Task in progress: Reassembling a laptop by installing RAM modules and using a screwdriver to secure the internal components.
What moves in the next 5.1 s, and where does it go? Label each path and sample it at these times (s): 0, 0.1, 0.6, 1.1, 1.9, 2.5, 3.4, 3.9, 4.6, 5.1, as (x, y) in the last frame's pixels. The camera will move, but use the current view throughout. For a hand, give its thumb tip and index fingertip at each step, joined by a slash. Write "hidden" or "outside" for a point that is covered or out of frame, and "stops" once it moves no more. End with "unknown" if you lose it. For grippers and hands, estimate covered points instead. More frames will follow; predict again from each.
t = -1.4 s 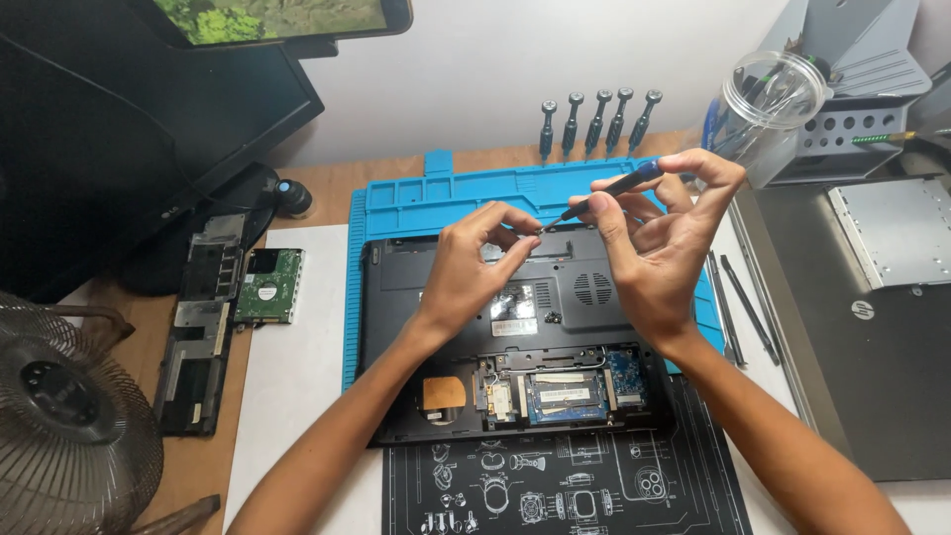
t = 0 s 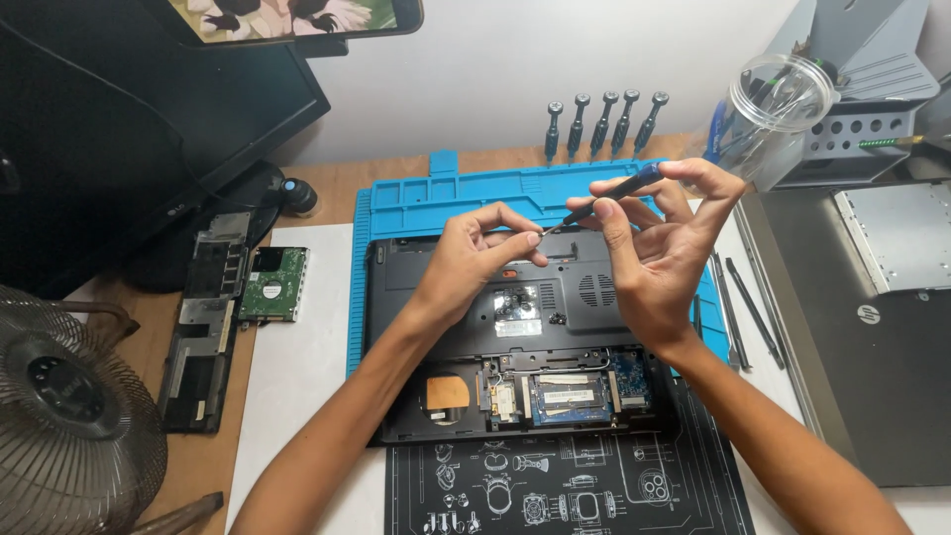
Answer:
black precision screwdriver with blue cap: (608, 198) (608, 198) (611, 195) (654, 177) (647, 175) (514, 216) (470, 215) (470, 218) (471, 219) (579, 165)
tiny screw: (541, 235) (541, 234) (534, 227) (521, 219) (525, 232) (458, 282) (458, 279) (461, 279) (464, 277) hidden
left hand: (540, 236)/(536, 238) (540, 236)/(535, 239) (527, 222)/(517, 233) (519, 225)/(491, 229) (523, 235)/(522, 220) (470, 221)/(472, 209) (444, 247)/(449, 237) (446, 259)/(453, 249) (457, 268)/(460, 249) (534, 292)/(542, 275)
right hand: (602, 200)/(661, 180) (602, 201)/(661, 181) (606, 199)/(673, 183) (675, 165)/(751, 152) (674, 158)/(751, 136) (527, 208)/(553, 173) (472, 204)/(479, 168) (472, 205)/(476, 170) (468, 217)/(478, 182) (569, 177)/(579, 121)

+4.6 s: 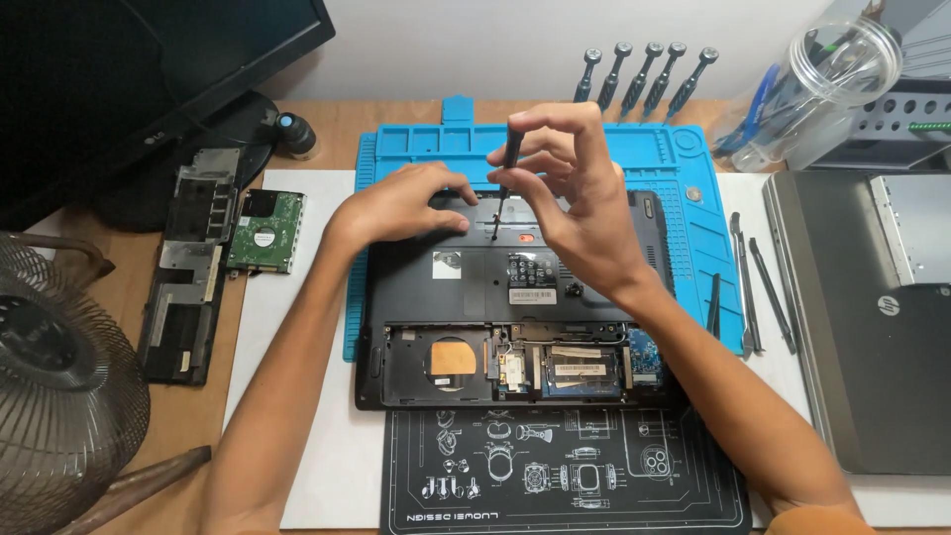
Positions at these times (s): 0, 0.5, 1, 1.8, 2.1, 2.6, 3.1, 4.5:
black precision screwdriver with blue cap: (507, 171) (639, 118) (610, 184) (582, 197) (586, 205) (584, 202) (677, 119) (732, 292)
left hand: (469, 227)/(473, 207) (555, 258)/(565, 241) (576, 262)/(576, 257) (554, 231)/(559, 219) (537, 264)/(547, 257) (569, 240)/(566, 234) (562, 220)/(574, 223) (572, 289)/(581, 262)
right hand: (503, 169)/(520, 128) (624, 131)/(650, 63) (618, 198)/(595, 178) (579, 224)/(580, 223) (591, 234)/(593, 234) (586, 228)/(582, 230) (651, 141)/(631, 106) (733, 304)/(800, 276)

